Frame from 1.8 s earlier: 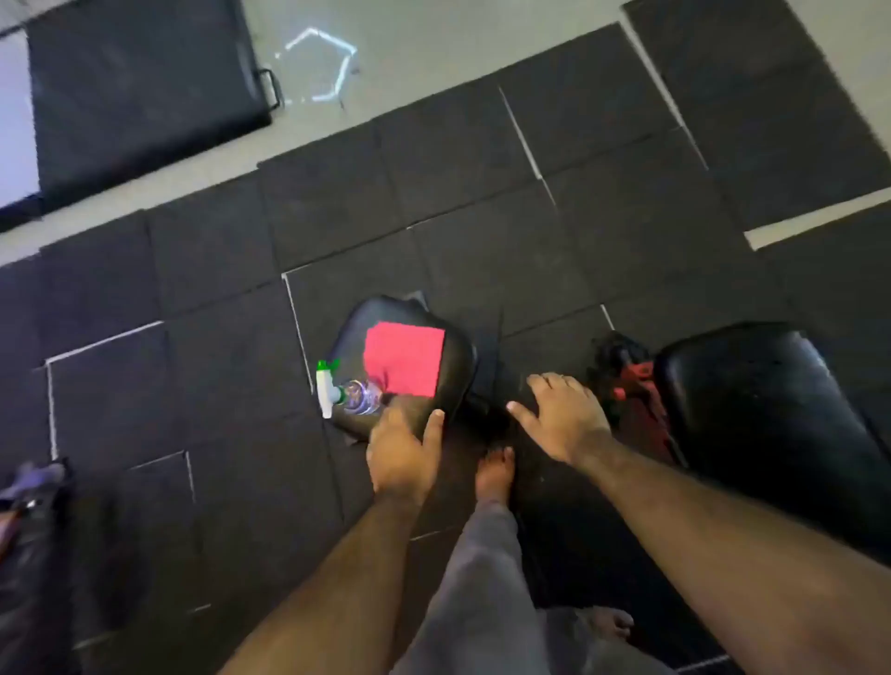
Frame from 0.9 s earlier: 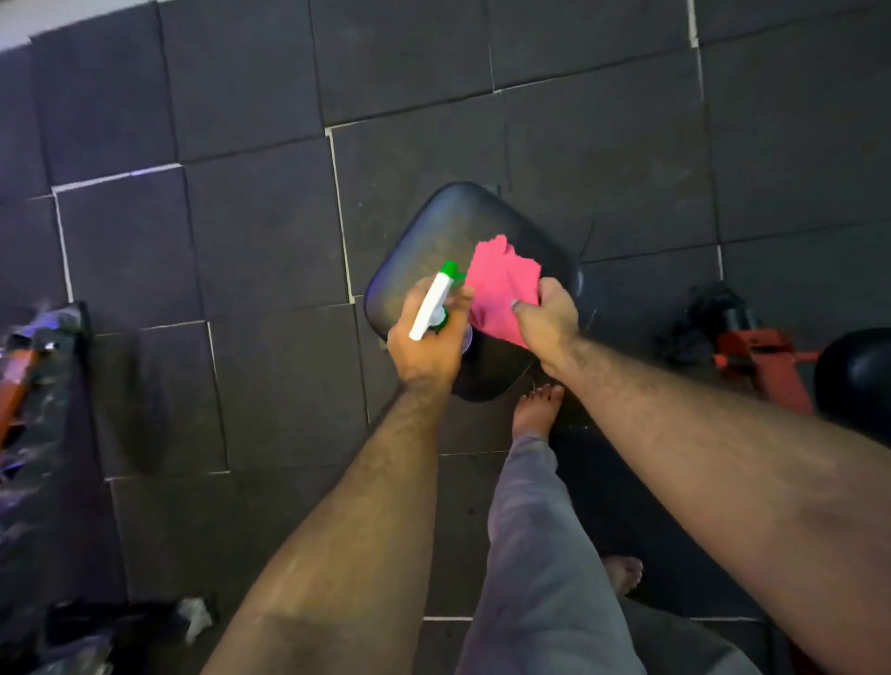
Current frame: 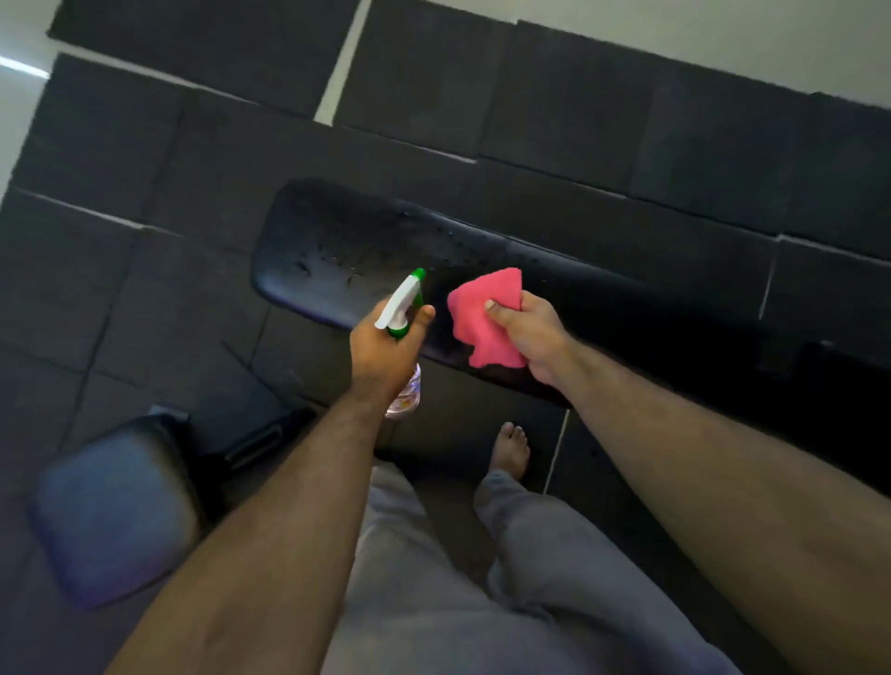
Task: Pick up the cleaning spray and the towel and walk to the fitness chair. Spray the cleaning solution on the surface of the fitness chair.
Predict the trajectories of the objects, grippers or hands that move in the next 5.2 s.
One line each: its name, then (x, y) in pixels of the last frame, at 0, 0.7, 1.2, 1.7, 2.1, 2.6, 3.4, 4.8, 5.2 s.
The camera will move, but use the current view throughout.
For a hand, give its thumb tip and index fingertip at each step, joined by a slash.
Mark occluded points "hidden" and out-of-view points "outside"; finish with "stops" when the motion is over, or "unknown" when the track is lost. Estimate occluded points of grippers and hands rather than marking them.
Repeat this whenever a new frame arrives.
clear spray bottle with white and green trigger: (402, 341) (448, 359) (316, 383) (286, 374) (272, 320) (315, 278) (360, 341) (564, 285) (567, 298)
pink towel: (486, 317) (581, 335) (570, 323) (570, 323) (570, 323) (570, 323) (570, 323) (619, 365) (558, 380)
left hand: (426, 313)/(414, 304) (484, 310)/(481, 311) (325, 309)/(320, 322) (307, 299)/(303, 316) (295, 242)/(290, 264) (360, 222)/(341, 236) (420, 291)/(393, 299) (600, 247)/(586, 242) (541, 346)/(541, 259)
right hand: (489, 308)/(487, 300) (550, 340)/(581, 307) (384, 323)/(381, 267) (355, 319)/(357, 260) (359, 311)/(356, 259) (388, 306)/(399, 259) (447, 337)/(459, 296) (632, 358)/(643, 356) (560, 383)/(558, 374)

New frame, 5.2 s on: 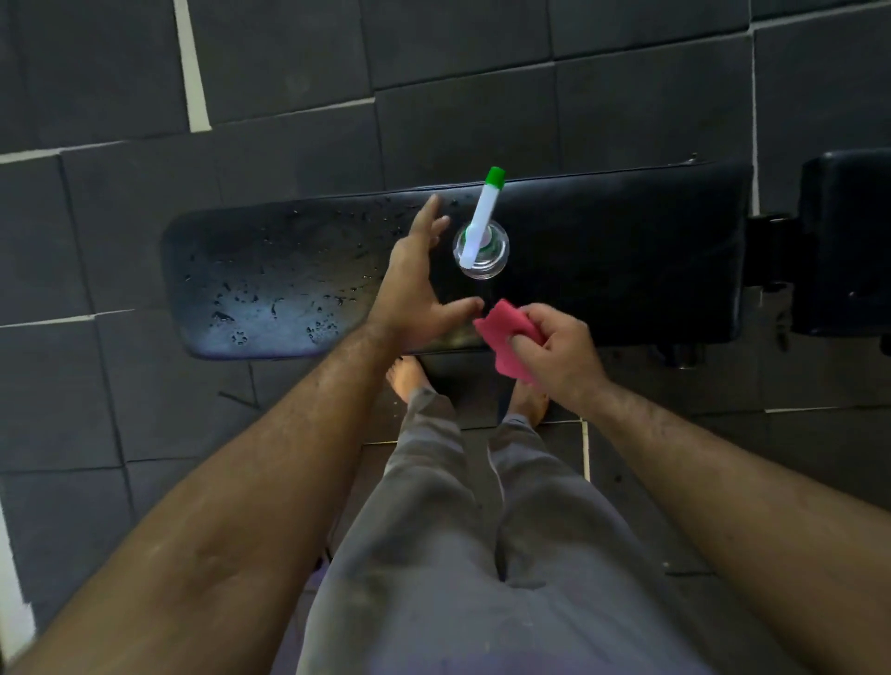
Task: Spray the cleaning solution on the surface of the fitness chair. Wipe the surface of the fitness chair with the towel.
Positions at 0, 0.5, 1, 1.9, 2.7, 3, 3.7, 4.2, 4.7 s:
pink towel: (508, 338) (348, 364) (129, 336) (196, 294) (248, 243) (292, 309) (318, 313) (397, 261) (363, 241)
left hand: (476, 308)/(435, 210) (335, 379)/(344, 362) (140, 351)/(131, 339) (206, 271)/(165, 248) (274, 223)/(248, 191) (328, 336)/(308, 278) (346, 344)/(340, 288) (447, 284)/(434, 228) (404, 240)/(370, 187)
right hand: (513, 339)/(506, 332) (346, 335)/(352, 333) (283, 331)/(284, 307) (314, 324)/(314, 265) (394, 322)/(410, 267) (395, 324)/(413, 271) (427, 347)/(470, 300) (435, 352)/(485, 307) (437, 353)/(487, 307)

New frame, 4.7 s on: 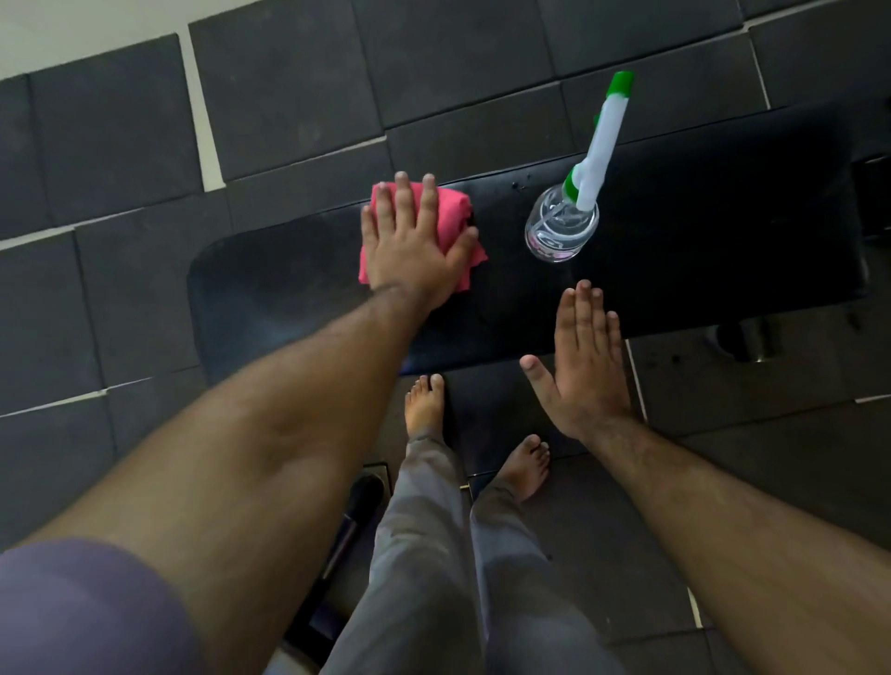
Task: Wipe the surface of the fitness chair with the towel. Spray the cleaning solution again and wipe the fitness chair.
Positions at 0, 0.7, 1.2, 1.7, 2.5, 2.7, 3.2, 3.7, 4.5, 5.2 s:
clear spray bottle with white and green trigger: (572, 199) (572, 199) (634, 281) (647, 393) (757, 402) (811, 388) (823, 275) (730, 333) (676, 224) (345, 195)
pink towel: (422, 237) (448, 303) (448, 298) (440, 287) (440, 287) (440, 287) (440, 287) (440, 287) (440, 287) (439, 303)
left hand: (470, 228)/(424, 179) (500, 305)/(473, 230) (522, 282)/(491, 218) (563, 314)/(552, 237) (562, 314)/(554, 238) (561, 312)/(553, 237) (563, 313)/(553, 237) (564, 313)/(553, 239) (579, 296)/(547, 221) (399, 262)/(341, 237)
right hand: (524, 352)/(573, 294) (522, 229)/(629, 173) (622, 270)/(639, 205) (637, 375)/(636, 345) (753, 337)/(750, 336) (807, 327)/(803, 316) (805, 222)/(814, 198) (696, 279)/(698, 257) (672, 184)/(662, 156) (444, 261)/(456, 234)

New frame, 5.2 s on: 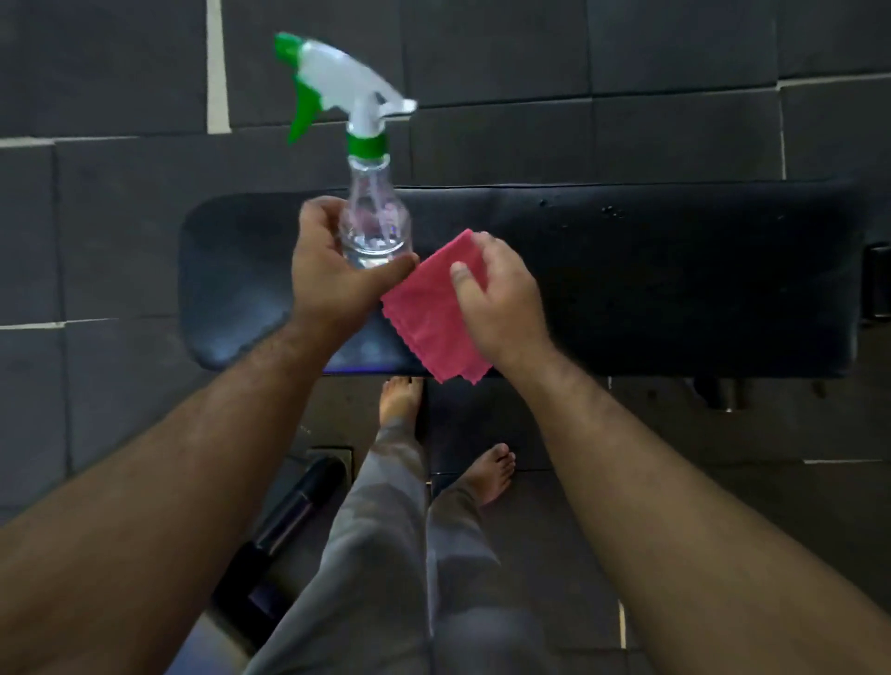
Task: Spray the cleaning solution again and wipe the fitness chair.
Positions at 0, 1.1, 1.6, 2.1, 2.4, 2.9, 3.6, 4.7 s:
clear spray bottle with white and green trigger: (369, 181) (321, 233) stops
pink towel: (443, 309) (657, 315) (774, 315) (746, 323) (814, 301) (811, 256) (822, 226) (590, 259)
left hand: (412, 261)/(356, 223) (530, 281)/(517, 208) (515, 272)/(493, 206) (514, 271)/(493, 206) (514, 271)/(494, 205) (511, 272)/(492, 207) (513, 272)/(494, 204) (536, 284)/(495, 211)
right hand: (458, 268)/(473, 241) (621, 298)/(693, 296) (766, 300)/(825, 302) (734, 312)/(798, 324) (818, 282)/(871, 289) (816, 236)/(874, 241) (822, 198)/(878, 199) (554, 288)/(564, 239)

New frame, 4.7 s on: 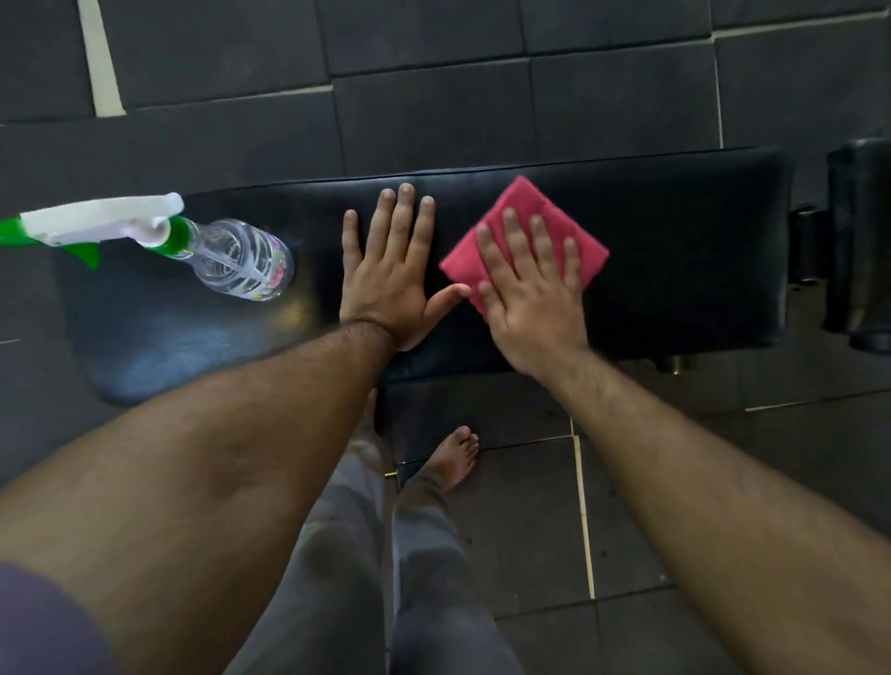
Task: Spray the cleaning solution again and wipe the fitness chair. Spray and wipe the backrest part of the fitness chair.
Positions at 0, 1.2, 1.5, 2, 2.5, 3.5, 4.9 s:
clear spray bottle with white and green trigger: (206, 248) (206, 248) (189, 230) (293, 186) (587, 202) (876, 205) outside
pink towel: (525, 248) (504, 288) (501, 286) (493, 298) (475, 303) stops
left hand: (469, 281)/(419, 201) (227, 272)/(135, 287) (204, 204)/(52, 189) (323, 187)/(314, 88) (716, 165)/(667, 186) outside outside
right hand: (488, 284)/(494, 229) (463, 352)/(456, 295) (459, 348)/(452, 294) (473, 353)/(472, 293) (684, 312)/(718, 273) (859, 322)/outside (877, 355)/outside

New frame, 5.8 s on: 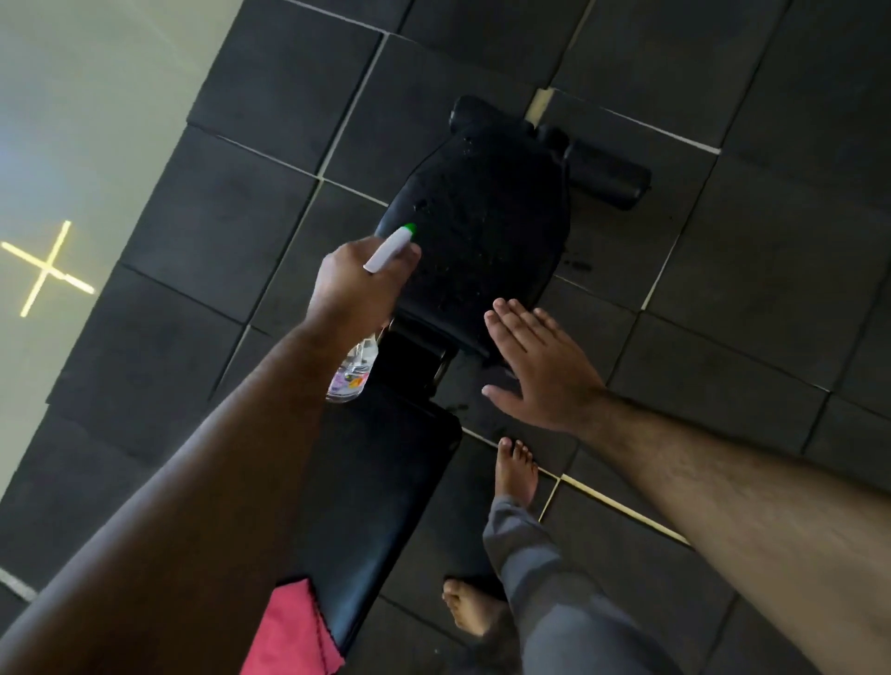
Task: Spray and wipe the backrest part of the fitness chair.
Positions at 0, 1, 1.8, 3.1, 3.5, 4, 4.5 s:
clear spray bottle with white and green trigger: (366, 331) outside outside hidden hidden hidden hidden
pink towel: (291, 635) (285, 628) (356, 507) (512, 209) (500, 283) (500, 193) (488, 198)
left hand: (414, 242)/(399, 273) outside (291, 589)/(277, 586) (425, 333)/(381, 280) (425, 336)/(379, 281) stops
right hand: (486, 385)/(494, 309) (246, 670)/(246, 615) (308, 513)/(322, 509) (497, 205)/(524, 161) (480, 283)/(515, 245) (474, 204)/(486, 159) (456, 191)/(473, 147)

